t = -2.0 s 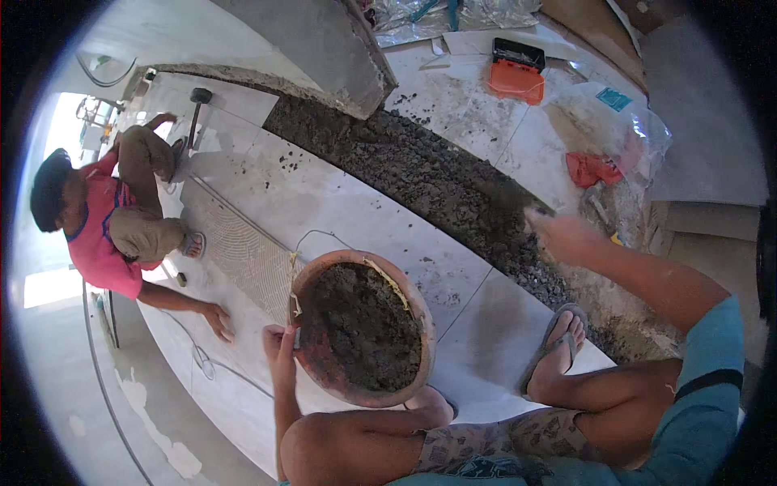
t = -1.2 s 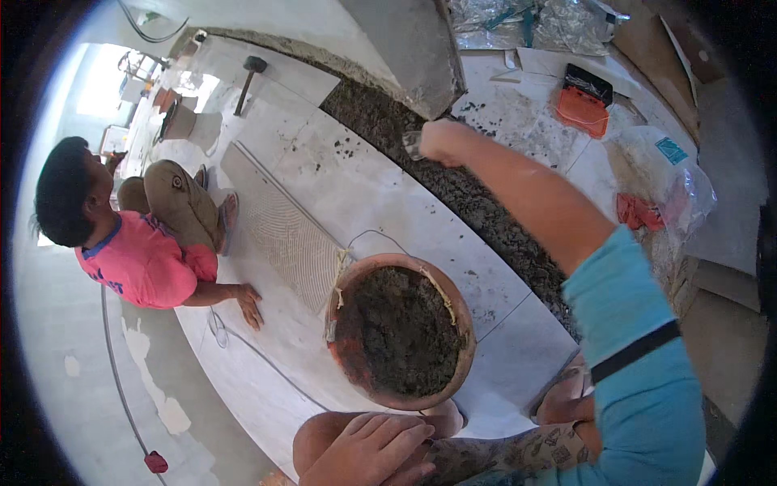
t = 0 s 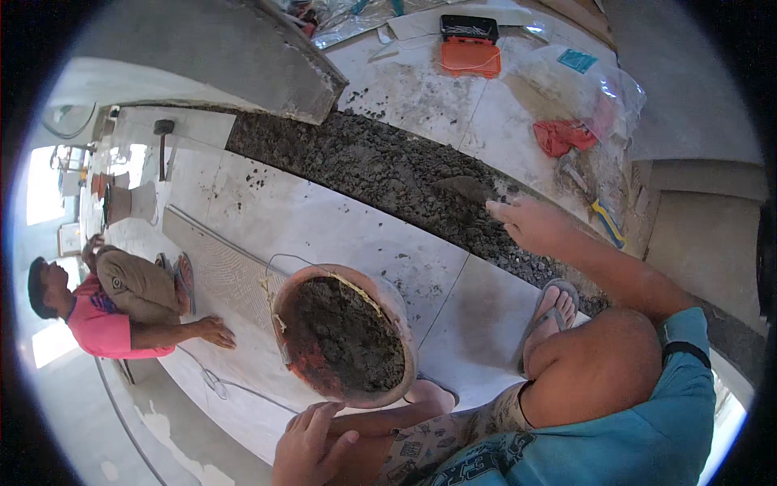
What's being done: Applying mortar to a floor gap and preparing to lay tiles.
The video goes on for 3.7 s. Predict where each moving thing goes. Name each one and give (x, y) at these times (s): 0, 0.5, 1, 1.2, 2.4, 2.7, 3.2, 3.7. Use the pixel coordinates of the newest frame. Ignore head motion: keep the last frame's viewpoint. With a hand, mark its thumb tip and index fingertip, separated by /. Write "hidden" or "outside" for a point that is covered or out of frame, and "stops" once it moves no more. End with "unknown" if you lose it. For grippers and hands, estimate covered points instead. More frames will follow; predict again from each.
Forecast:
wooden-handled trowel: (474, 193) (496, 228) (452, 185) (454, 176) (497, 207) (503, 201) (504, 201) (515, 215)
left hand: (357, 438)/(339, 409) (344, 429)/(330, 402) (345, 420)/(330, 397) (352, 413)/(335, 388) (349, 415)/(334, 389) (346, 413)/(335, 388) (327, 423)/(318, 406) (315, 359)/(310, 348)
right hand: (508, 224)/(489, 204) (531, 251)/(513, 231) (487, 190)/(471, 183) (482, 186)/(466, 178) (506, 234)/(515, 222) (514, 222)/(524, 217) (524, 228)/(522, 209) (560, 253)/(549, 216)

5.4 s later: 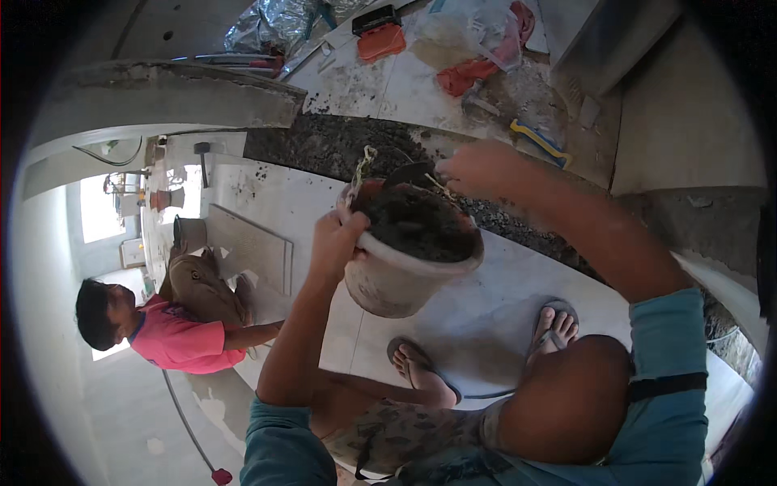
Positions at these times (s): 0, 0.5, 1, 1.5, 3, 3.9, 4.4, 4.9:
orange mortar bucket: (410, 243) (417, 242) (413, 243) (422, 242) (427, 243) (429, 243) (427, 234) (429, 234)
wooden-handled trowel: (421, 175) (435, 178) (412, 187) (443, 217) (485, 181) (438, 187) (439, 189) (467, 175)
left hand: (364, 222)/(362, 221) (356, 209)/(360, 198) (352, 226)/(359, 204) (378, 229)/(366, 196) (429, 254)/(385, 195) (419, 239)/(404, 233) (414, 236)/(394, 232) (422, 234)/(405, 228)
right hand: (460, 184)/(456, 179) (478, 184)/(459, 171) (454, 188)/(448, 185) (463, 228)/(459, 218) (489, 184)/(494, 166) (423, 177)/(424, 189) (419, 218)/(420, 220) (463, 184)/(466, 186)

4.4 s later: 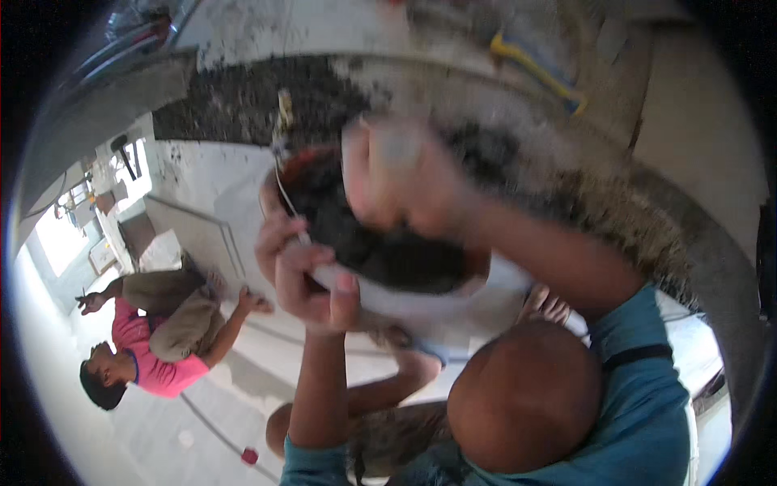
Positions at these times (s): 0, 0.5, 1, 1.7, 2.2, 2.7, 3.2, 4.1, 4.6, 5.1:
orange mortar bucket: (379, 237) (344, 268) (361, 307) (367, 315) (379, 323) (399, 324) (403, 332) (447, 336) (313, 333) (279, 344)
wooden-handled trowel: (388, 170) (437, 183) (496, 160) (472, 189) (413, 161) (335, 167) (486, 215) (486, 193) (370, 232) (354, 269)
left hand: (354, 274)/(326, 256) (368, 264)/(341, 248) (376, 252)/(348, 238) (370, 246)/(346, 233) (344, 243)/(325, 228) (357, 246)/(336, 233) (355, 256)/(332, 231) (359, 288)/(340, 267) (267, 335)/(249, 310) (255, 312)/(236, 256)
right hand: (360, 232)/(363, 229) (430, 213)/(436, 200) (527, 10)/(526, 45) (523, 106)/(535, 125) (432, 109)/(446, 118) (372, 104)/(382, 115) (483, 163)/(509, 159) (507, 97)/(517, 125) (424, 248)/(424, 217) (418, 273)/(399, 241)

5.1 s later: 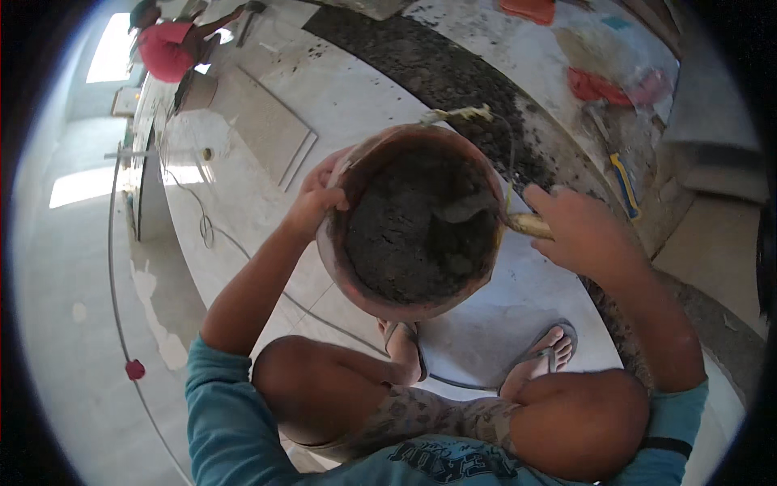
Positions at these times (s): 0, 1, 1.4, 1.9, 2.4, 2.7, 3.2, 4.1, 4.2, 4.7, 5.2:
orange mortar bucket: (412, 222) (383, 215) (386, 208) (382, 210) stops
wooden-handled trowel: (488, 215) (423, 251) (402, 251) (401, 263) (401, 261) (395, 271) (392, 242) (557, 182) (562, 189) (579, 195) (556, 181)
left hand: (344, 201)/(360, 148) (327, 245)/(341, 213) (332, 232)/(341, 201) (320, 226)/(340, 202) (311, 237)/(333, 210) (315, 237)/(334, 212) (270, 281)/(286, 233) (366, 460)/(391, 421) (392, 440)/(419, 400) (398, 415)/(412, 352) (405, 419)/(419, 356)
right hand: (542, 238)/(541, 211) (437, 296)/(458, 272) (412, 292)/(423, 276) (403, 310)/(417, 295) (417, 307)/(424, 289) (413, 317)/(417, 303) (417, 306)/(416, 287) (566, 225)/(577, 212) (570, 228)/(583, 213) (587, 226)/(598, 205) (559, 211)/(572, 200)

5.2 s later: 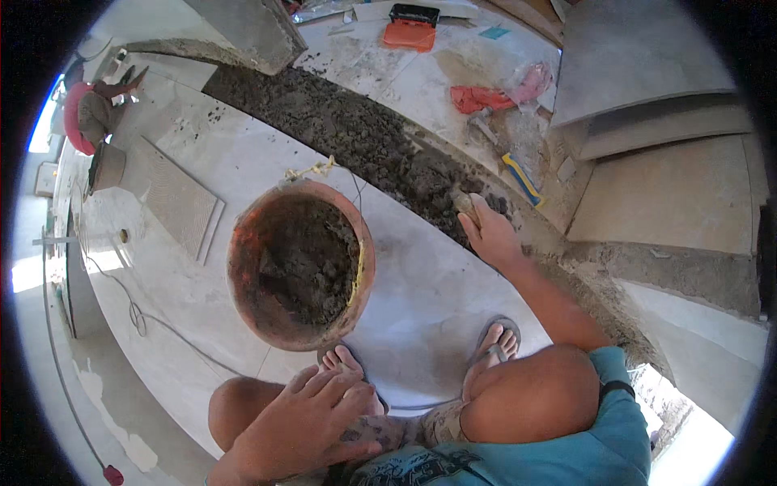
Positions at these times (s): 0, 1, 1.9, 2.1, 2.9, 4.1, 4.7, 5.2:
wooden-handled trowel: (452, 194) (437, 190) (447, 206) (440, 215) (446, 185) (440, 211) (483, 235) (474, 252)
left hand: (380, 449)/(369, 388) (398, 446)/(386, 402) (391, 441)/(383, 394) (386, 439)/(378, 385) (380, 434)/(376, 379) (384, 424)/(377, 376) (365, 425)/(354, 377) (357, 416)/(356, 373)
right hand: (461, 220)/(471, 208) (457, 224)/(472, 220) (457, 233)/(472, 231) (457, 242)/(471, 240) (456, 215)/(467, 215) (456, 229)/(468, 227) (490, 273)/(502, 274) (491, 291)/(500, 291)

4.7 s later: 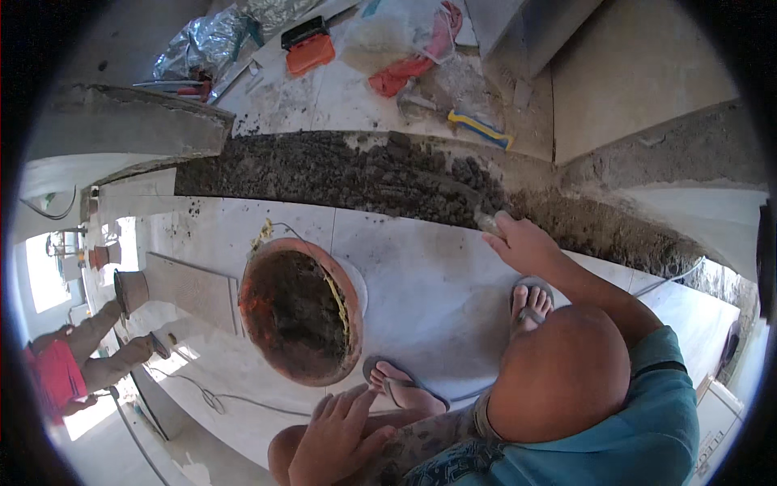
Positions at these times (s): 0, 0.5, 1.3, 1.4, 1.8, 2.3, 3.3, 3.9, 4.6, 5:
orange mortar bucket: (301, 311) (301, 311) (301, 311) (301, 311) (301, 311) (301, 311) (305, 313) (322, 349) (312, 343) (323, 353)
wooden-handled trowel: (467, 205) (468, 225) (434, 239) (433, 235) (404, 177) (410, 199) (326, 248) (329, 316) (340, 348) (311, 273)
left hand: (394, 436)/(374, 394) (385, 429)/(374, 391) (390, 426)/(369, 388) (391, 424)/(370, 386) (393, 423)/(370, 385) (400, 418)/(379, 387) (312, 363)/(305, 350) (318, 383)/(309, 365) (290, 357)/(297, 350) (286, 374)/(297, 373)
right hand: (489, 240)/(505, 235) (499, 257)/(512, 251) (462, 258)/(480, 250) (460, 254)/(477, 245) (420, 194)/(437, 187) (431, 215)/(446, 205) (377, 260)/(394, 244) (354, 320)/(361, 303) (361, 348)/(383, 346) (335, 263)/(357, 266)

